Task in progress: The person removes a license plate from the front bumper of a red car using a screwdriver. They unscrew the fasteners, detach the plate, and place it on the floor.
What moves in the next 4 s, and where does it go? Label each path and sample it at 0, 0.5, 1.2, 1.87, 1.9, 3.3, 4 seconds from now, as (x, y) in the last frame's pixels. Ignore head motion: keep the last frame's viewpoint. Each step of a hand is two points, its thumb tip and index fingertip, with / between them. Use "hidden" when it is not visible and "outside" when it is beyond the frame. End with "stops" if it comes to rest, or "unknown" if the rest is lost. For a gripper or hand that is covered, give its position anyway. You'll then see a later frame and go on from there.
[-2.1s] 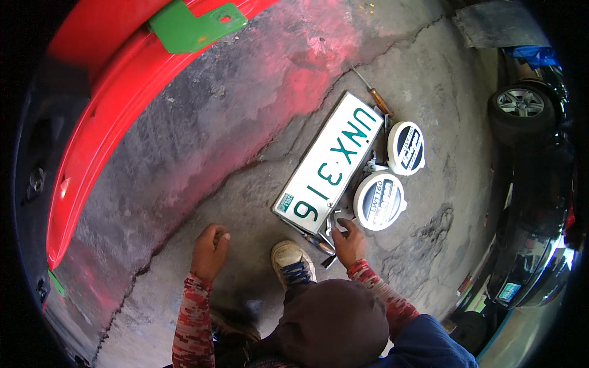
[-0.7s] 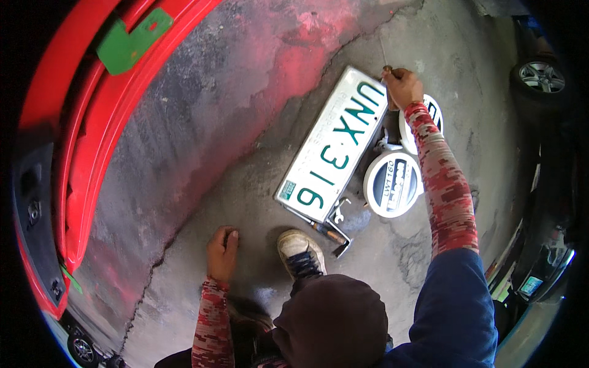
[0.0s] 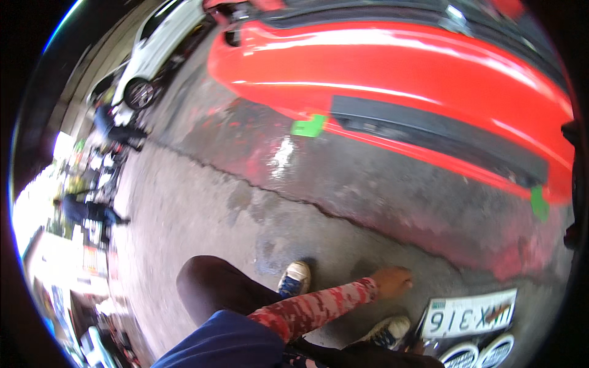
screwdriver with black and yellow handle: (417, 335) (375, 307) (227, 180) (242, 187) (241, 186) (216, 143) (224, 130)
left hand: (409, 285)/(405, 281) (319, 207)/(316, 199) (245, 216)/(261, 196) (259, 201)/(273, 201) (256, 198)/(269, 198) (199, 160)/(197, 158) (210, 150)/(214, 145)
right hand: (409, 338)/(412, 333) (432, 285)/(433, 282) (253, 190)/(259, 187) (277, 140)/(281, 147) (276, 138)/(279, 145) (243, 109)/(238, 115) (245, 103)/(247, 104)

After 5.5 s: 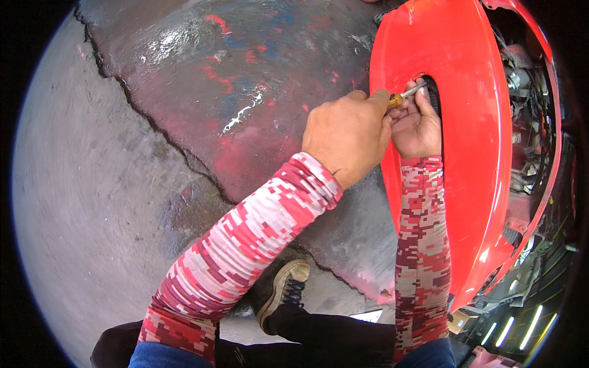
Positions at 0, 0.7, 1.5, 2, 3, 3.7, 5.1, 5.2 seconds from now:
screwdriver with black and yellow handle: (394, 101) (386, 99) (377, 99) (370, 96) (379, 107) (377, 105) (360, 100) (373, 97)
left hand: (382, 119)/(380, 98) (383, 118)/(386, 98) (381, 112)/(375, 109) (381, 116)/(378, 98) (383, 109)/(379, 99) (387, 112)/(378, 110) (373, 96)/(369, 116) (371, 92)/(364, 107)
right hand: (421, 89)/(418, 80) (405, 89)/(396, 80) (403, 85)/(396, 83) (393, 86)/(390, 84) (407, 93)/(394, 88) (403, 91)/(394, 84) (402, 86)/(397, 81) (403, 86)/(398, 80)

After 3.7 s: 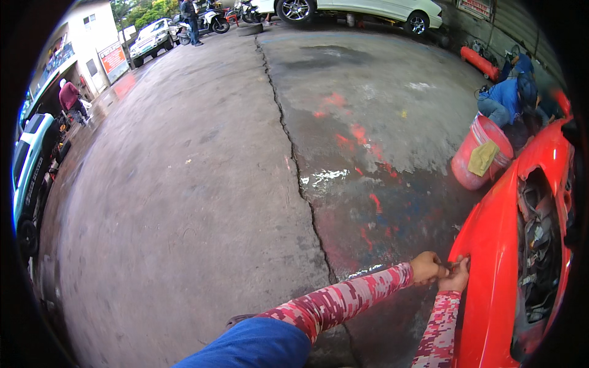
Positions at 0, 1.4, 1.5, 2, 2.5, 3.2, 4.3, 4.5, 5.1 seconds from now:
screwdriver with black and yellow handle: (446, 268) (435, 263) (443, 262) stops
left hand: (445, 270)/(442, 269) (440, 260)/(436, 273) (439, 258)/(435, 267) (441, 262)/(436, 260) (442, 257)/(435, 265) (446, 252)/(432, 257) (445, 259)/(431, 263) (444, 258)/(430, 258) (442, 263)/(432, 260)

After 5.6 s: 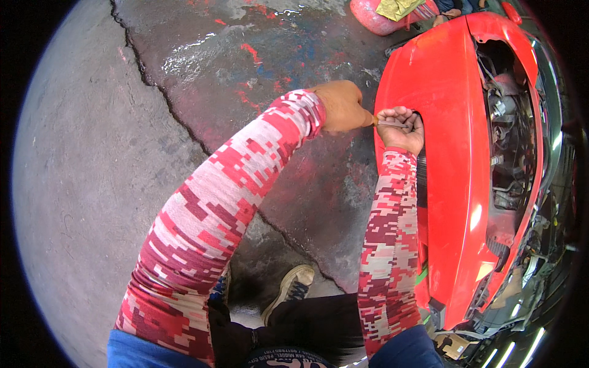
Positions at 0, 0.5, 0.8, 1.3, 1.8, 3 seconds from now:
screwdriver with black and yellow handle: (374, 121) (372, 127) (386, 158) (383, 206) stops
left hand: (373, 121)/(349, 119) (376, 125)/(353, 128) (382, 162)/(374, 160) (382, 213)/(381, 202) (379, 210)/(381, 197) (384, 202)/(377, 208)
right hand: (416, 115)/(414, 113) (406, 145)/(405, 138) (389, 175)/(392, 169) (411, 187)/(404, 183) (410, 186)/(404, 183) (407, 186)/(396, 188)

